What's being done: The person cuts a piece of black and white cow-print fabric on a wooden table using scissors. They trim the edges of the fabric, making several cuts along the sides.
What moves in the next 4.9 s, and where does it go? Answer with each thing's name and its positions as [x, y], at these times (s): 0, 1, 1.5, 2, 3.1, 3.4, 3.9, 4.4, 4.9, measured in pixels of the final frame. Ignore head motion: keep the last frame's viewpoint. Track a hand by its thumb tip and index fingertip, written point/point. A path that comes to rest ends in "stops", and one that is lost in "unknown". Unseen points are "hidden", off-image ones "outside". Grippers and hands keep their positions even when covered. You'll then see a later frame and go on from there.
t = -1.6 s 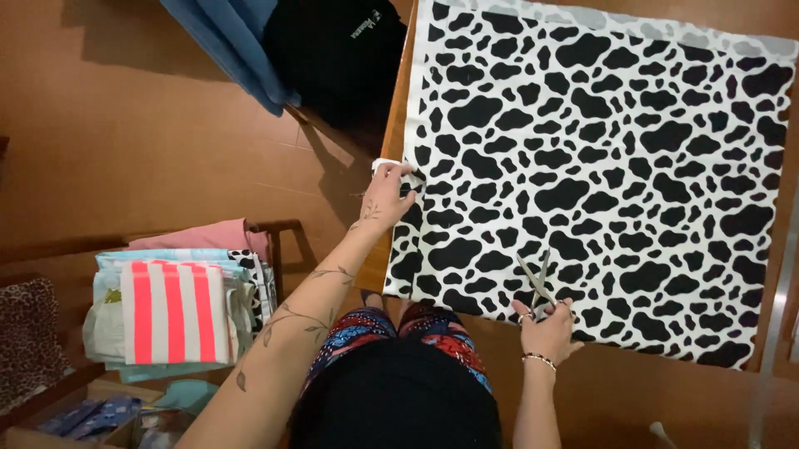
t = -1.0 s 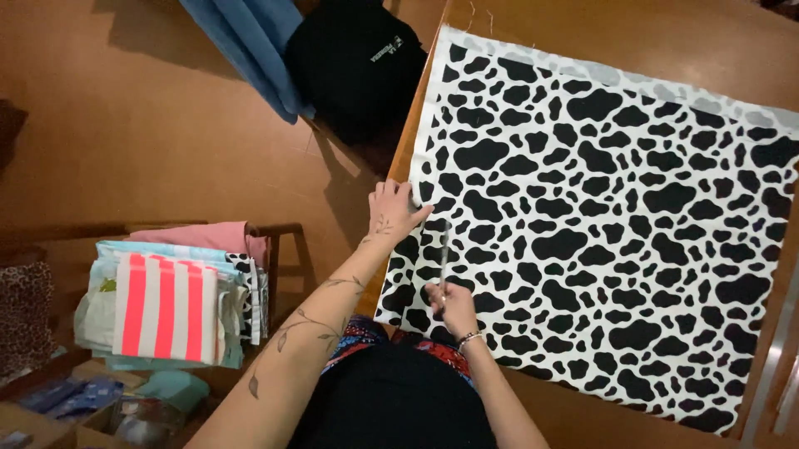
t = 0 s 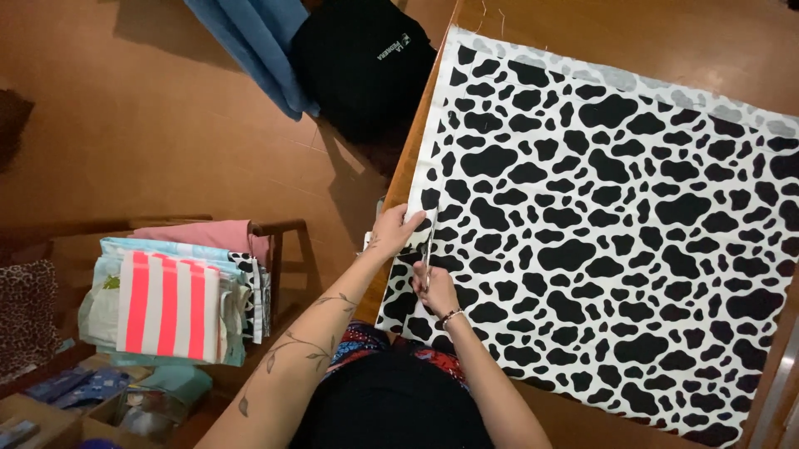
metal scissors: [428, 252] [429, 247] [432, 235] [430, 234] [435, 227] [437, 218] [438, 211] stops
narrow cow-print fabric strip: [415, 227] [416, 226] [415, 224] [414, 225] [417, 224] [416, 224] [415, 223] [412, 223] [426, 189]
left hand: [427, 213]/[412, 226] [426, 220]/[417, 230] [426, 222]/[418, 233] [424, 221]/[416, 231] [425, 219]/[415, 233] [424, 220]/[413, 234] [427, 220]/[405, 235] [423, 218]/[408, 230] [450, 167]/[438, 172]
right hand: [411, 257]/[417, 289] [404, 256]/[415, 289] [417, 243]/[416, 272] [410, 243]/[416, 272] [413, 233]/[420, 263] [420, 221]/[422, 255] [419, 220]/[424, 252] [413, 215]/[424, 250] [423, 212]/[432, 247]

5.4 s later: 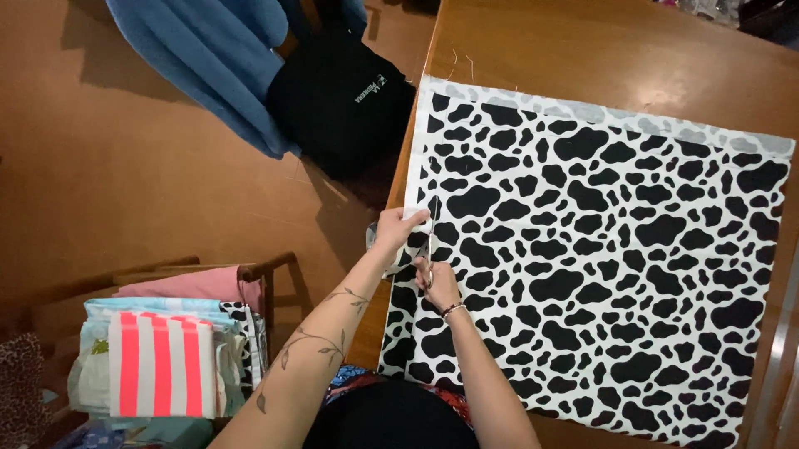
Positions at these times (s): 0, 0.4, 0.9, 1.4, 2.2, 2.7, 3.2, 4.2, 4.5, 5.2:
metal scissors: [429, 246] [431, 245] [433, 233] [436, 221] [436, 216] [436, 212] [438, 201] [438, 196] [441, 185] [441, 182]
left hand: [429, 215]/[420, 218] [428, 214]/[421, 218] [426, 216]/[420, 219] [427, 215]/[422, 218] [430, 213]/[423, 217] [424, 213]/[419, 219] [417, 217]/[413, 222] [416, 216]/[412, 220] [419, 215]/[413, 221] [425, 197]/[420, 197]
right hand: [412, 254]/[420, 285] [408, 255]/[421, 285] [413, 242]/[423, 274] [420, 229]/[422, 260] [419, 220]/[421, 253] [413, 220]/[425, 253] [423, 209]/[427, 238] [417, 200]/[428, 230] [422, 190]/[430, 223] [421, 187]/[430, 219]

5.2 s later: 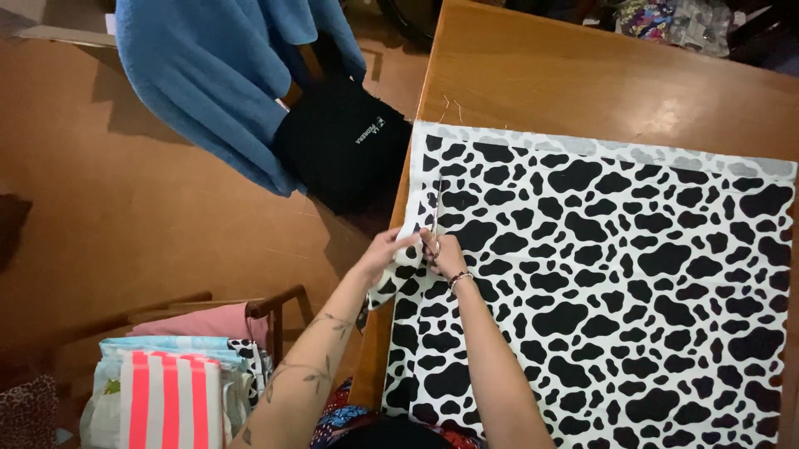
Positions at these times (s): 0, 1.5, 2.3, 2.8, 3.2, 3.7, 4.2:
metal scissors: [437, 218] [436, 213] [439, 204] [439, 199] [439, 192] [441, 184] [439, 181]
narrow cow-print fabric strip: [403, 259] [414, 216] [416, 212] [420, 194] [422, 191] stops
left hand: [421, 235]/[418, 233] [432, 183]/[423, 182] [431, 181]/[421, 173] [433, 159]/[425, 164] stops
right hand: [418, 224]/[429, 255] [417, 217]/[426, 249] [418, 210]/[430, 241] [424, 202]/[428, 236] [422, 196]/[430, 231] [429, 186]/[429, 219] [419, 188]/[430, 220]

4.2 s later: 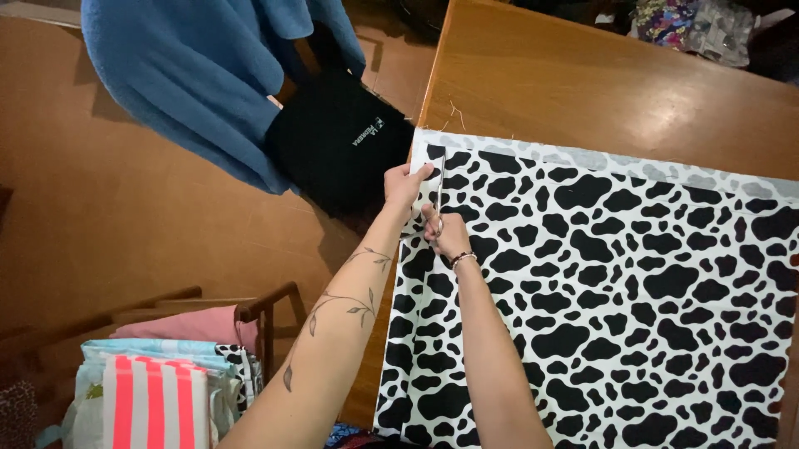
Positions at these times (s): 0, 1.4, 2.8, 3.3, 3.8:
metal scissors: [441, 195] [443, 172] [516, 242] [593, 315] hidden
narrow cow-print fabric strip: [421, 196] [421, 192] [453, 264] [515, 419] outside
left hand: [433, 168]/[423, 168] [433, 168]/[424, 169] [462, 315]/[442, 276] [517, 415]/[515, 398] outside
right hand: [419, 201]/[429, 234] [426, 175]/[432, 211] [475, 241]/[471, 264] [563, 318]/[565, 344] outside/[524, 390]

